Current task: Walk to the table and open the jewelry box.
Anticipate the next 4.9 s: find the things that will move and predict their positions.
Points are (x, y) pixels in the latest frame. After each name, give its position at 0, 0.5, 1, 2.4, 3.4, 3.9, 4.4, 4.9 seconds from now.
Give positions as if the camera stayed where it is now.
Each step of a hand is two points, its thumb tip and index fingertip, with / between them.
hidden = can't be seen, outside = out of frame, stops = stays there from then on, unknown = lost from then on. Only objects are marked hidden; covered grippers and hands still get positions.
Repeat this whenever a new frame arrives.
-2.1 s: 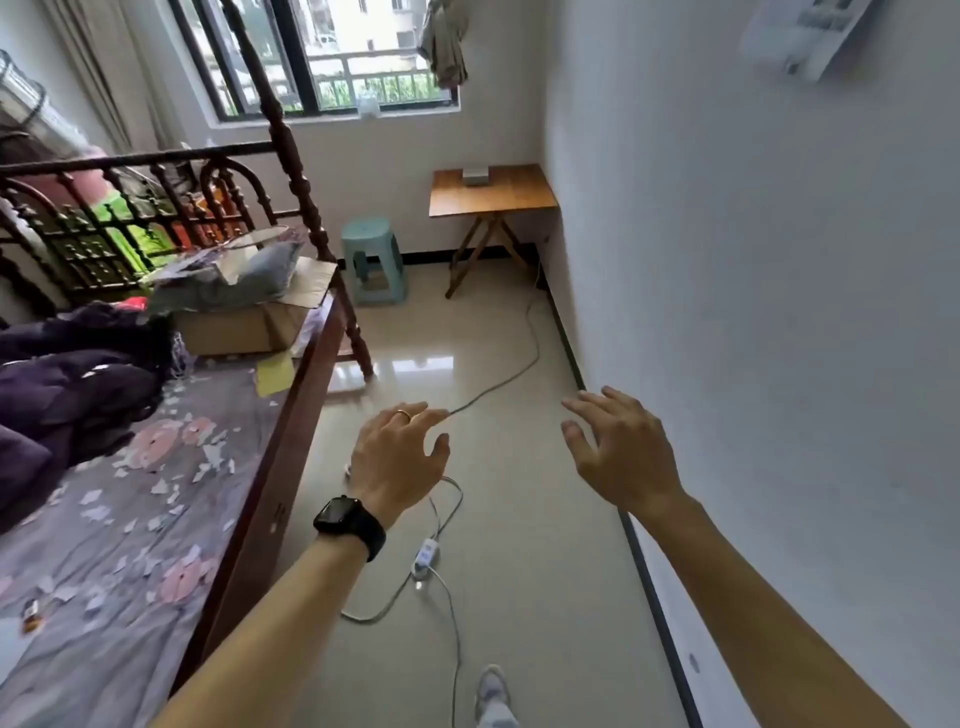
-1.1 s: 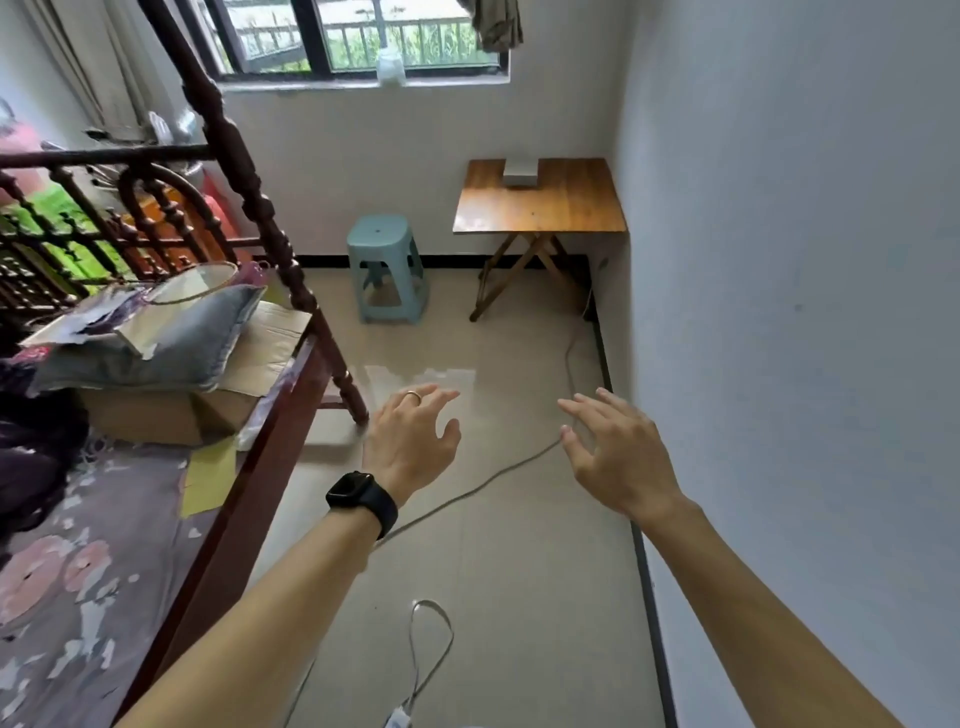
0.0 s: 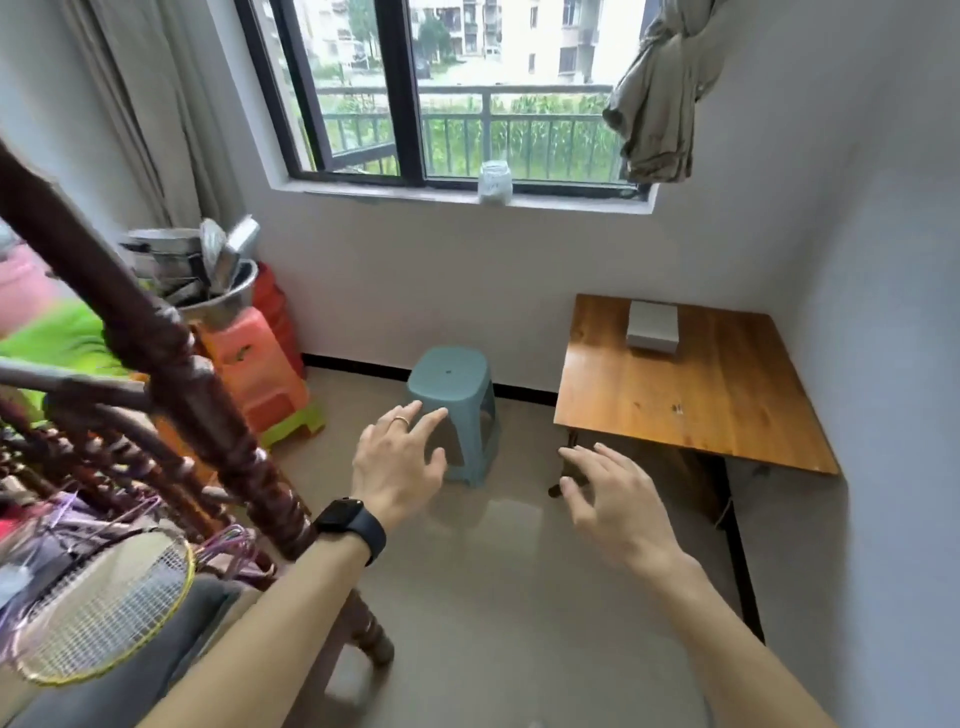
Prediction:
gray jewelry box: (653, 326) (653, 326) (653, 326) (653, 326) (631, 338) (617, 337) stops
left hand: (440, 449)/(439, 406) (445, 307)/(441, 285) (489, 275)/(495, 261) (621, 295)/(637, 297) (612, 323)/(627, 319) (597, 328)/(616, 319) (599, 329)/(619, 321) (600, 319)/(617, 313)
right hand: (566, 481)/(564, 448) (525, 318)/(524, 305) (551, 300)/(555, 297) (619, 316)/(629, 323) (604, 337)/(625, 342) (592, 330)/(613, 344) stops

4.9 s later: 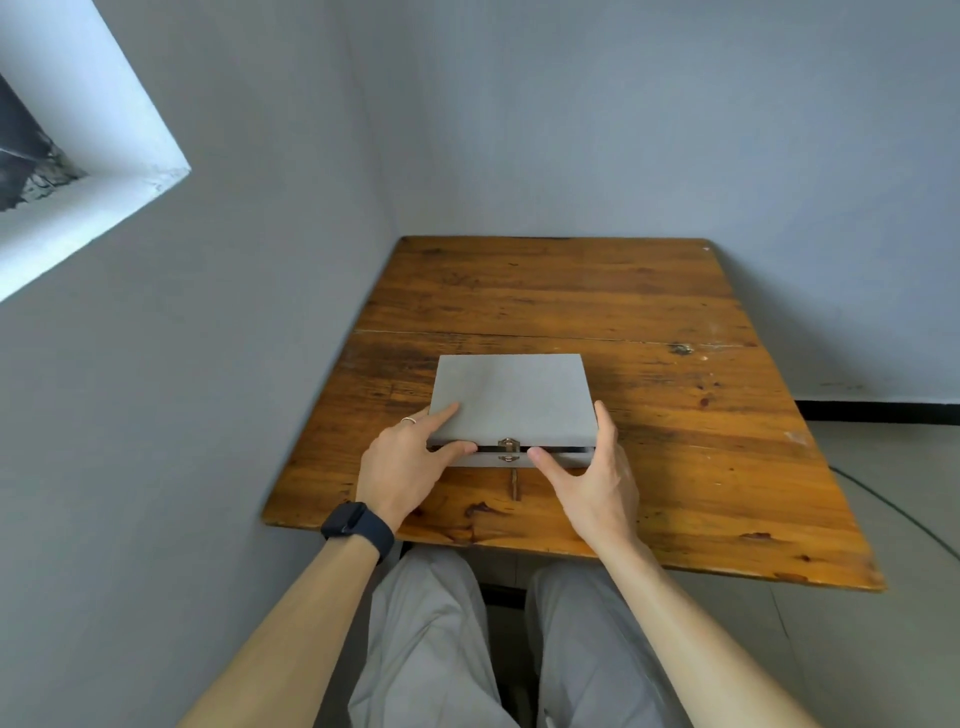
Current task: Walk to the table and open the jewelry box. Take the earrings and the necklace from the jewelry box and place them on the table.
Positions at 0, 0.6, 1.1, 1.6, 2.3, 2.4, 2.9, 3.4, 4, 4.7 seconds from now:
gray jewelry box: (511, 408) (510, 398) (512, 374) (521, 351) (533, 334) stops
turquoise feather earring: hidden hidden (497, 290) (497, 290) (497, 290) (497, 290) (497, 290) (494, 293) (495, 274) (511, 466)
turquoise feather earring: hidden hidden (505, 292) (505, 292) (505, 292) (505, 292) (505, 292) (500, 294) (506, 278) (532, 465)
left hand: (468, 437)/(448, 392) (460, 353)/(435, 323) (436, 291)/(427, 269) (458, 253)/(448, 245) (474, 252)/(461, 230) (471, 258)/(463, 232) (486, 366)/(459, 336) (482, 371)/(458, 345) (485, 373)/(457, 347) (527, 410)/(532, 430)
right hand: (534, 450)/(599, 402) (546, 443)/(590, 408) (545, 440)/(589, 402) (558, 435)/(597, 375) (570, 413)/(608, 361) (569, 411)/(609, 359) (513, 301)/(527, 282) (488, 267)/(504, 276) (499, 237)/(505, 245) (531, 433)/(523, 433)

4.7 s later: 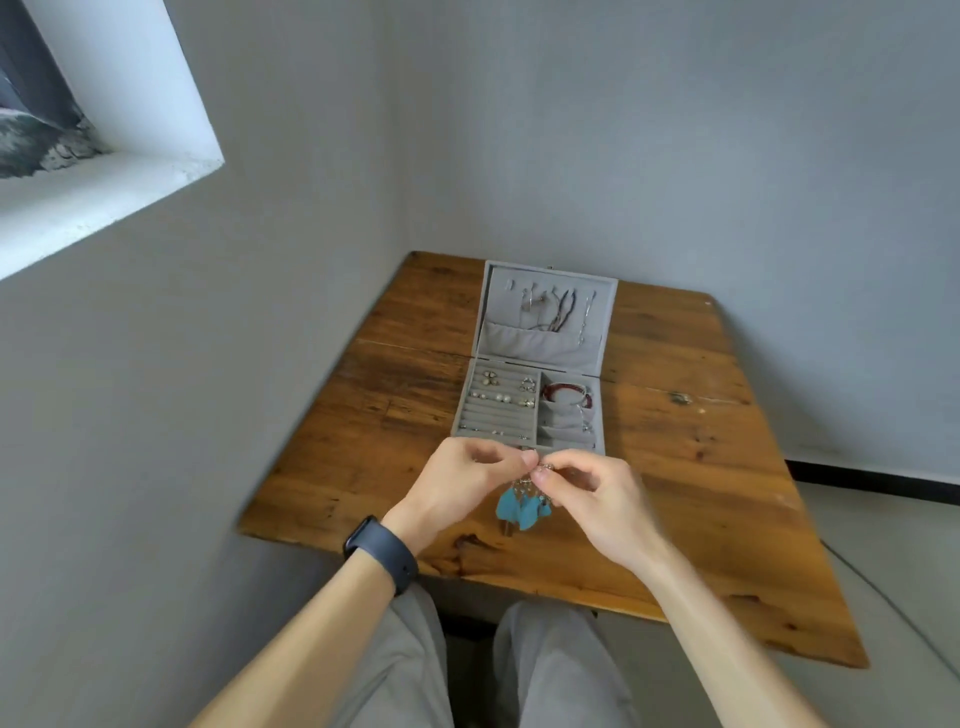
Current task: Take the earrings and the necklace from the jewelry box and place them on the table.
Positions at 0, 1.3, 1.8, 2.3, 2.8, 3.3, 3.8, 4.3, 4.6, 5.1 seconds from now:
turquoise feather earring: (511, 503) (526, 522) (523, 535) (523, 525) (526, 506) (448, 510) (347, 534) (321, 531) (337, 519) (312, 547)
turquoise feather earring: (533, 504) (552, 548) (557, 553) (562, 545) (571, 543) (541, 534) (424, 489) (379, 512) (394, 511) (375, 564)
left hand: (536, 448)/(537, 468) (505, 487)/(528, 469) (514, 497)/(517, 480) (515, 475)/(512, 471) (520, 449)/(512, 448) (454, 450)/(451, 449) (353, 480)/(354, 484) (330, 463)/(329, 466) (332, 465)/(329, 468) (330, 503)/(326, 506)
right hand: (536, 472)/(527, 470) (575, 513)/(565, 505) (595, 527)/(583, 515) (611, 537)/(603, 518) (604, 513)/(592, 509) (539, 481)/(534, 475) (442, 471)/(438, 462) (388, 477)/(386, 480) (382, 475)/(381, 475) (355, 510)/(350, 511)

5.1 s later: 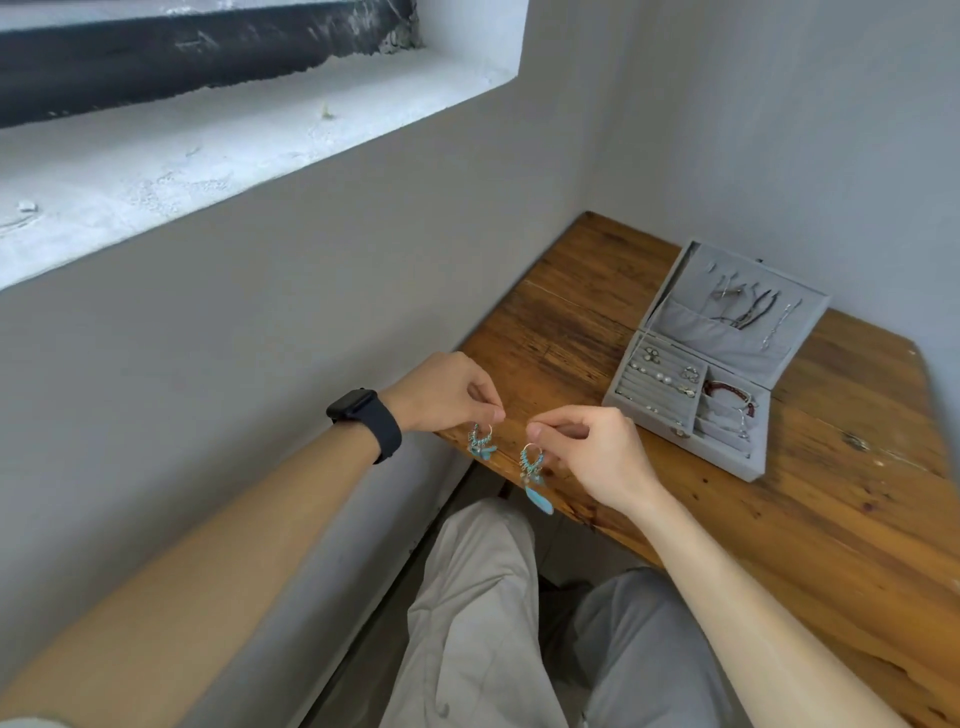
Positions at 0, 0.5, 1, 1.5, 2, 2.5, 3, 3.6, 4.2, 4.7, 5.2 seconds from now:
turquoise feather earring: (480, 446) (460, 447) (494, 414) (506, 418) (494, 413) (495, 398) (509, 441) (509, 441) hidden hidden hidden
turquoise feather earring: (534, 480) (507, 477) (517, 449) (520, 443) (514, 436) (511, 429) (506, 435) stops
thin silver pendant necklace: (726, 288) (726, 288) (726, 288) (726, 288) (726, 288) (726, 288) (726, 288) (726, 288) (724, 283) (750, 267) (817, 220)
left hand: (506, 414)/(502, 416) (502, 414)/(498, 415) (526, 375)/(526, 375) (524, 370)/(516, 362) (511, 389)/(513, 371) (511, 388)/(515, 371) (576, 380)/(587, 353) (674, 309)/(687, 279) (686, 279)/(686, 235) (687, 277)/(687, 243) (763, 223)/(789, 194)
right hand: (532, 427)/(527, 427) (521, 419)/(522, 417) (536, 385)/(533, 380) (543, 395)/(548, 385) (536, 401)/(545, 390) (537, 399)/(546, 387) (640, 405)/(638, 384) (757, 332)/(756, 318) (726, 279)/(728, 288) (774, 242)/(770, 250) (853, 179)/(852, 194)

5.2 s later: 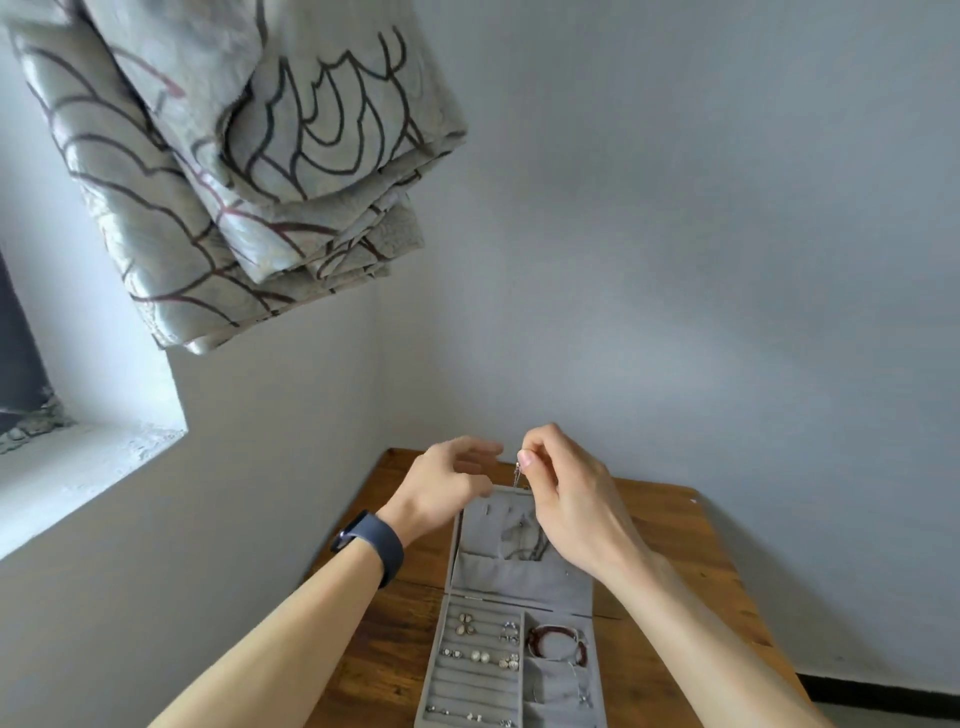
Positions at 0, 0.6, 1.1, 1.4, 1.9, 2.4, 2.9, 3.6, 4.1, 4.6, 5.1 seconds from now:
thin silver pendant necklace: (514, 495) outside outside outside outside outside outside outside outside outside outside
left hand: (488, 488)/(503, 452) (546, 619)/(543, 629) (539, 687)/(546, 700) (507, 689)/(510, 696) outside/(557, 697) (546, 727)/(551, 691) outside/(558, 696) outside/(584, 699) (610, 727)/(617, 703) (662, 708)/(671, 705) (707, 659)/(706, 654)
right hand: (526, 453)/(530, 467) (573, 647)/(577, 659) outside outside outside outside outside outside outside outside outside

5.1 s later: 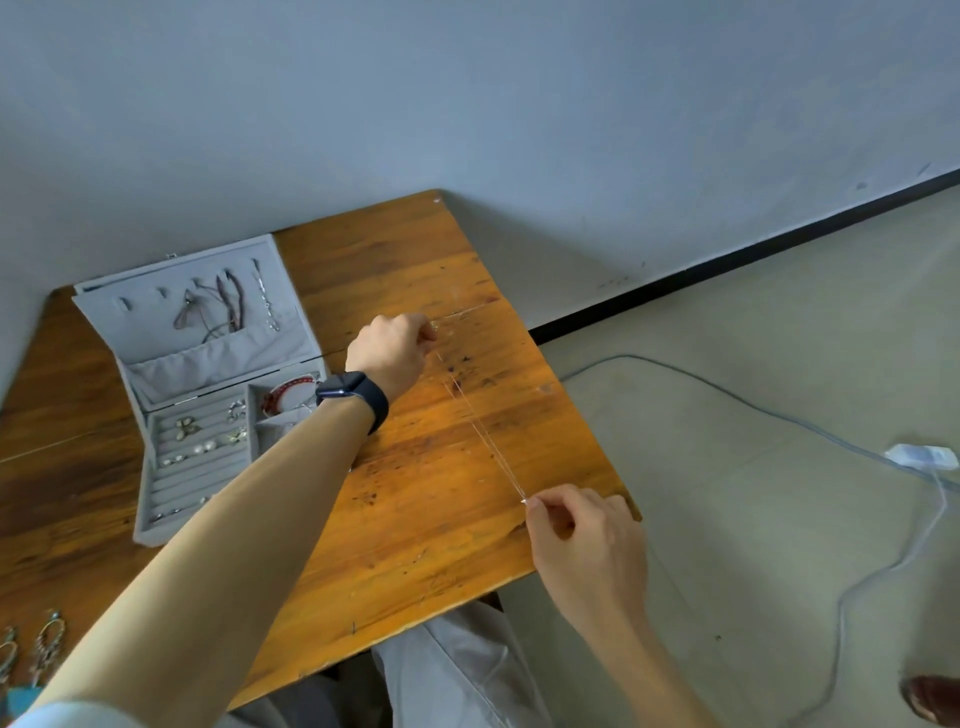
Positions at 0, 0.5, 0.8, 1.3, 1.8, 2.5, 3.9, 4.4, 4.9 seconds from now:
thin silver pendant necklace: (478, 423) (467, 420) (461, 424) (457, 432) (451, 435) (453, 475) hidden hidden (307, 413)
dark cord necklace: (195, 309) (195, 309) (195, 309) (195, 309) (195, 309) (195, 309) (195, 309) (170, 290) (44, 280)
left hand: (426, 337)/(429, 334) (433, 337)/(440, 336) (427, 340)/(432, 337) (419, 349)/(417, 346) (419, 348)/(418, 349) (419, 370)/(420, 368) (104, 353)/(34, 298) (115, 335)/(66, 294) (22, 238)/(20, 192)
right hand: (534, 504)/(531, 512) (507, 498)/(516, 505) (513, 496)/(518, 506) (494, 513)/(512, 495) (501, 514)/(499, 509) (498, 564)/(506, 554) (210, 317)/(219, 303) (183, 259)/(187, 265) (22, 195)/(27, 192)

